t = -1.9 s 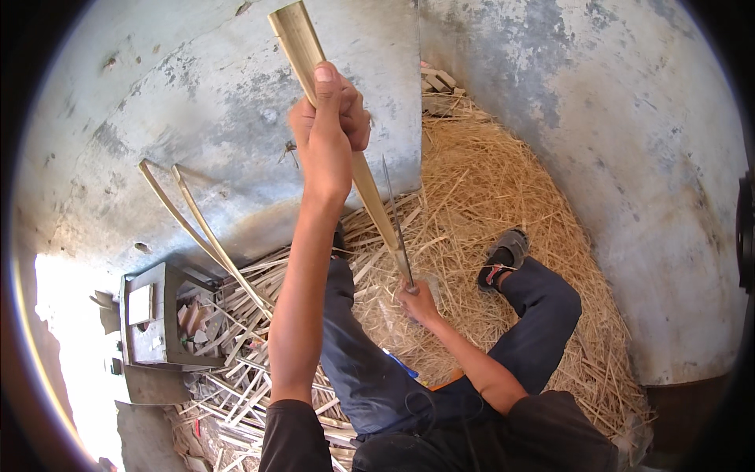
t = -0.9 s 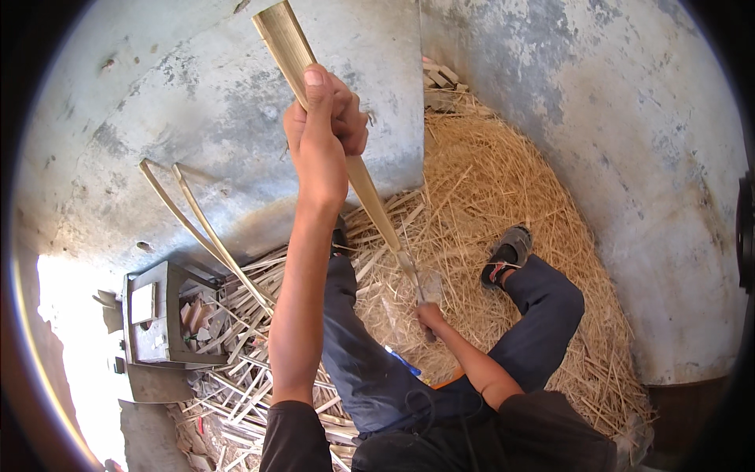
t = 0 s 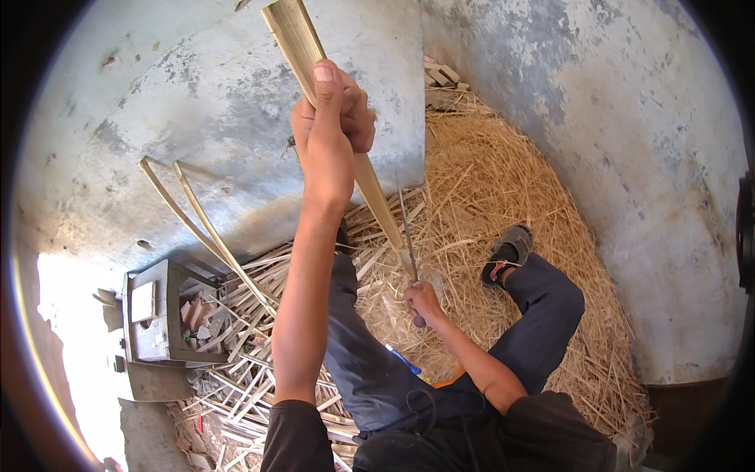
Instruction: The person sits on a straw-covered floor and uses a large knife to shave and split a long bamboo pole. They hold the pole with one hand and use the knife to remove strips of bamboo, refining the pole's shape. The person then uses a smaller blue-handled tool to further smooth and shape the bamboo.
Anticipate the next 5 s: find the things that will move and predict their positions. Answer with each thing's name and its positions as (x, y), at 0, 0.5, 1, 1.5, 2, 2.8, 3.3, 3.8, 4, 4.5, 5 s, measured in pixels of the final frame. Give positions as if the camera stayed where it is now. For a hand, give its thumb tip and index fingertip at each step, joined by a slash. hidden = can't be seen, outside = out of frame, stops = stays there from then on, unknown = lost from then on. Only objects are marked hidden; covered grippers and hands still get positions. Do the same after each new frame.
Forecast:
long split bamboo pole: (365, 175) (364, 175) (361, 178) (358, 175) (343, 184) (356, 178) (351, 184) (360, 192) (365, 190) (351, 182) (373, 186)
large knife: (409, 247) (423, 293) (423, 294) (423, 292) (426, 298) (429, 305) (425, 292) (429, 292) (422, 297) (421, 234) (433, 221)
left hand: (317, 58)/(338, 118) (317, 63)/(342, 120) (313, 66)/(338, 123) (303, 62)/(326, 121) (280, 73)/(306, 129) (298, 65)/(322, 123) (298, 65)/(320, 113) (316, 66)/(336, 116) (319, 60)/(338, 110) (302, 60)/(324, 100) (334, 51)/(356, 97)
right hand: (406, 295)/(410, 296) (423, 323)/(427, 326) (421, 321)/(424, 323) (419, 324)/(421, 326) (423, 329)/(429, 331) (424, 337)/(428, 340) (416, 325)/(420, 327) (421, 321)/(423, 325) (415, 321)/(415, 325) (406, 278)/(412, 284) (415, 283)/(425, 286)

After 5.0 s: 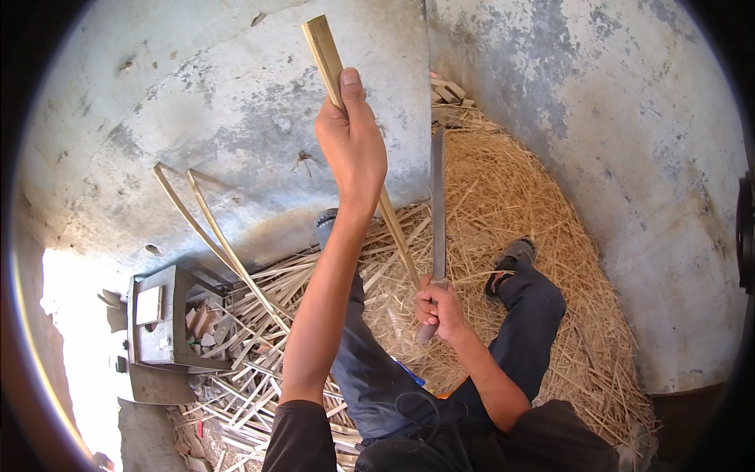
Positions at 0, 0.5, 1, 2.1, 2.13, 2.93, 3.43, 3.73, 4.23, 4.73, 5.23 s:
long split bamboo pole: (383, 198) (385, 198) (383, 176) (388, 172) (387, 171) (392, 192) (364, 196) (360, 203) (328, 200) (312, 202) (312, 203)
large knife: (439, 234) (446, 223) (425, 271) (416, 265) (425, 276) (420, 321) (438, 270) (390, 274) (409, 253) (405, 268) (405, 293)
left hand: (350, 73)/(369, 116) (352, 77)/(368, 120) (369, 68)/(379, 104) outside/(373, 29) outside/(371, 31) (402, 34)/(414, 83) (342, 52)/(351, 96) (334, 57)/(346, 102) (291, 69)/(301, 116) (263, 79)/(276, 123) (263, 81)/(276, 123)
right hand: (421, 293)/(430, 296) (424, 291)/(433, 293) (415, 318)/(425, 320) (416, 317)/(424, 316) (414, 321)/(421, 319) (411, 353)/(422, 354) (421, 325)/(429, 326) (385, 328)/(395, 329) (397, 316)/(410, 318) (397, 318)/(408, 320) (398, 328)/(412, 330)

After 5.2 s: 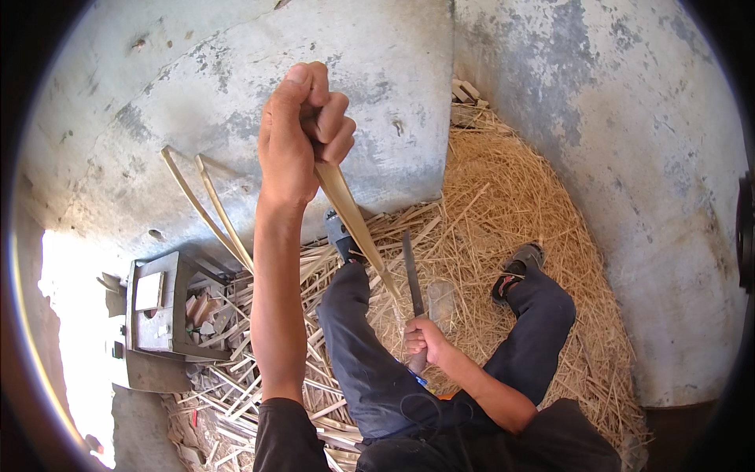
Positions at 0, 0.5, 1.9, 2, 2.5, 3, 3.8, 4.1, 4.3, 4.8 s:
long split bamboo pole: (341, 198) (344, 206) (358, 200) (361, 200) (357, 204) (350, 205) (353, 203) (319, 223) (257, 298) (296, 354)
large knife: (415, 293) (407, 278) (404, 232) (396, 263) (388, 245) (403, 297) (403, 295) (408, 297) (402, 258) (411, 239)
left hand: (297, 62)/(306, 108) (290, 87)/(287, 134) (328, 65)/(318, 118) (329, 63)/(319, 116) (321, 62)/(315, 116) (317, 68)/(308, 123) (369, 241)/(369, 204) (353, 220)/(353, 254) (263, 275)/(284, 304) (203, 417)/(241, 412)
right hand: (407, 327)/(420, 330) (403, 325)/(413, 325) (393, 310)/(400, 310) (393, 322)/(399, 321) (388, 306)/(398, 306) (406, 331)/(408, 335) (404, 327)/(406, 329) (409, 327)/(412, 328) (419, 308)/(421, 305) (436, 285)/(439, 278)

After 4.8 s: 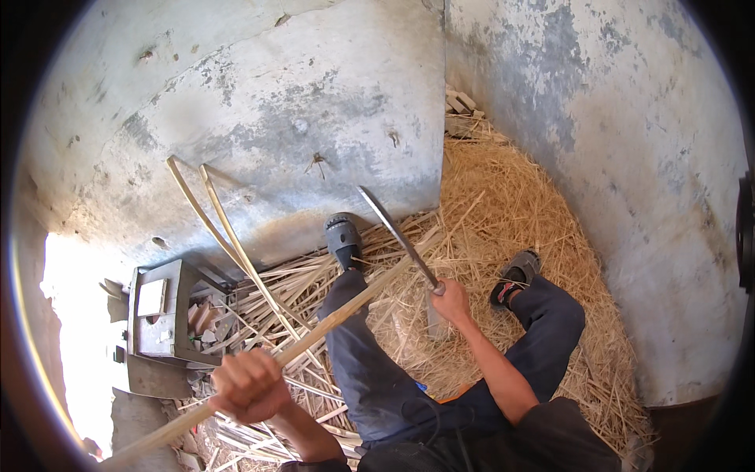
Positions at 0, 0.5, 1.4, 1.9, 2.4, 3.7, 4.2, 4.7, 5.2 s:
long split bamboo pole: (295, 349) (273, 357) (299, 263) (392, 196) (418, 179) (447, 178) (455, 196) (437, 195) (439, 198)
large knife: (408, 247) (478, 248) (482, 256) (451, 277) (459, 273) (447, 276) (520, 225) (471, 246) (452, 286)
left hand: (203, 407)/(241, 405) (144, 442)/(183, 447) (282, 260)/(318, 271) (409, 215)/(424, 220) (406, 176)/(430, 203) (409, 58)/(451, 83) (424, 39)/(459, 92) (391, 45)/(429, 102) (397, 45)/(430, 96)
right hand: (433, 291)/(436, 284) (469, 273)/(471, 278) (482, 270)/(469, 288) (462, 308)/(444, 330) (468, 302)/(451, 328) (459, 307)/(447, 335) (497, 295)/(468, 319) (482, 282)/(461, 311) (460, 310)/(450, 337)

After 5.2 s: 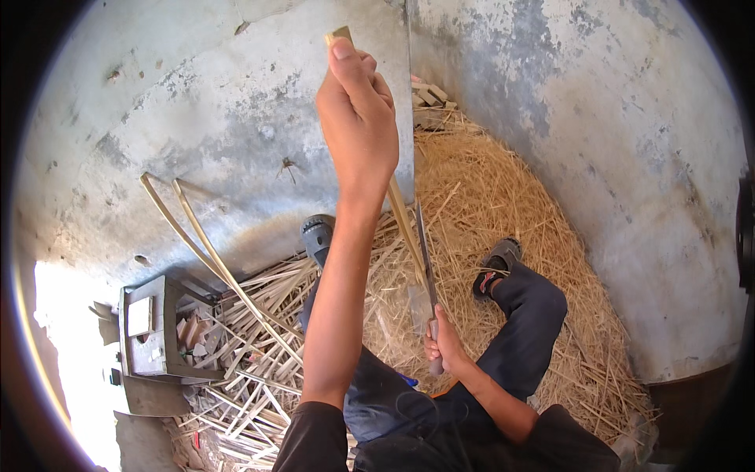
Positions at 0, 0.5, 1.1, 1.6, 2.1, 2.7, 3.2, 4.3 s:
long split bamboo pole: (395, 197) (409, 205) (389, 202) (390, 207) (377, 202) (289, 297) (280, 348) (256, 346)
large knife: (429, 281) (433, 287) (427, 288) (430, 297) (428, 293) (396, 255) (398, 231) (414, 314)
left hand: (339, 44)/(380, 93) (345, 43)/(393, 88) (338, 78)/(370, 129) (334, 83)/(368, 137) (412, 217)/(404, 221) (195, 284)/(239, 315) (133, 425)/(176, 434) (122, 436)/(154, 445)
right hand: (440, 305)/(432, 333) (423, 330)/(429, 334) (422, 331)/(429, 333) (427, 332)/(431, 333) (427, 331)/(430, 334) (415, 317)/(416, 305) (424, 288)/(423, 283) (417, 338)/(424, 340)

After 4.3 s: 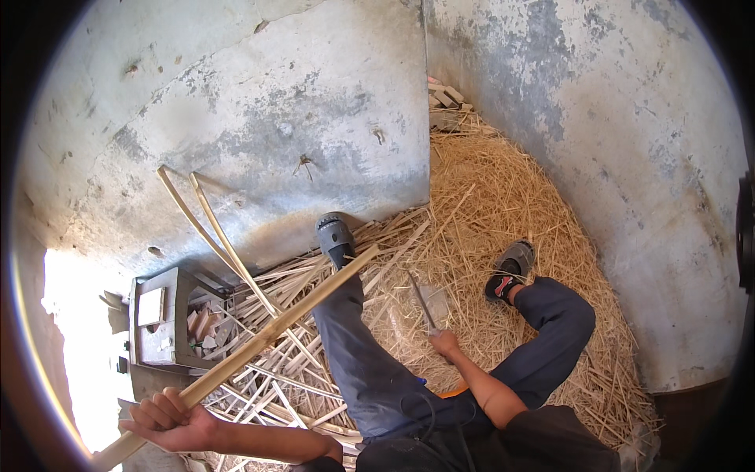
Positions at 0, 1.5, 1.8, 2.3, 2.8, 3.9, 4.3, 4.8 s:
long split bamboo pole: (268, 335) (260, 356) (264, 357) (267, 350) (271, 351) (276, 343) stops
large knife: (426, 313) (419, 331) (419, 331) hidden hidden hidden (432, 333) (480, 336)
left hand: (125, 418)/(157, 428) (144, 430)/(174, 436) (144, 431)/(173, 437) (139, 420)/(169, 426) (138, 419)/(170, 426) (137, 414)/(168, 421) (143, 424)/(175, 430) (143, 427)/(175, 435)
right hand: (427, 337)/(434, 340) (486, 353)/(485, 352) (479, 338)/(474, 340) (466, 312)/(459, 313) (468, 334)/(466, 335) (441, 356)/(443, 353) (459, 363)/(461, 357) (510, 347)/(515, 345)

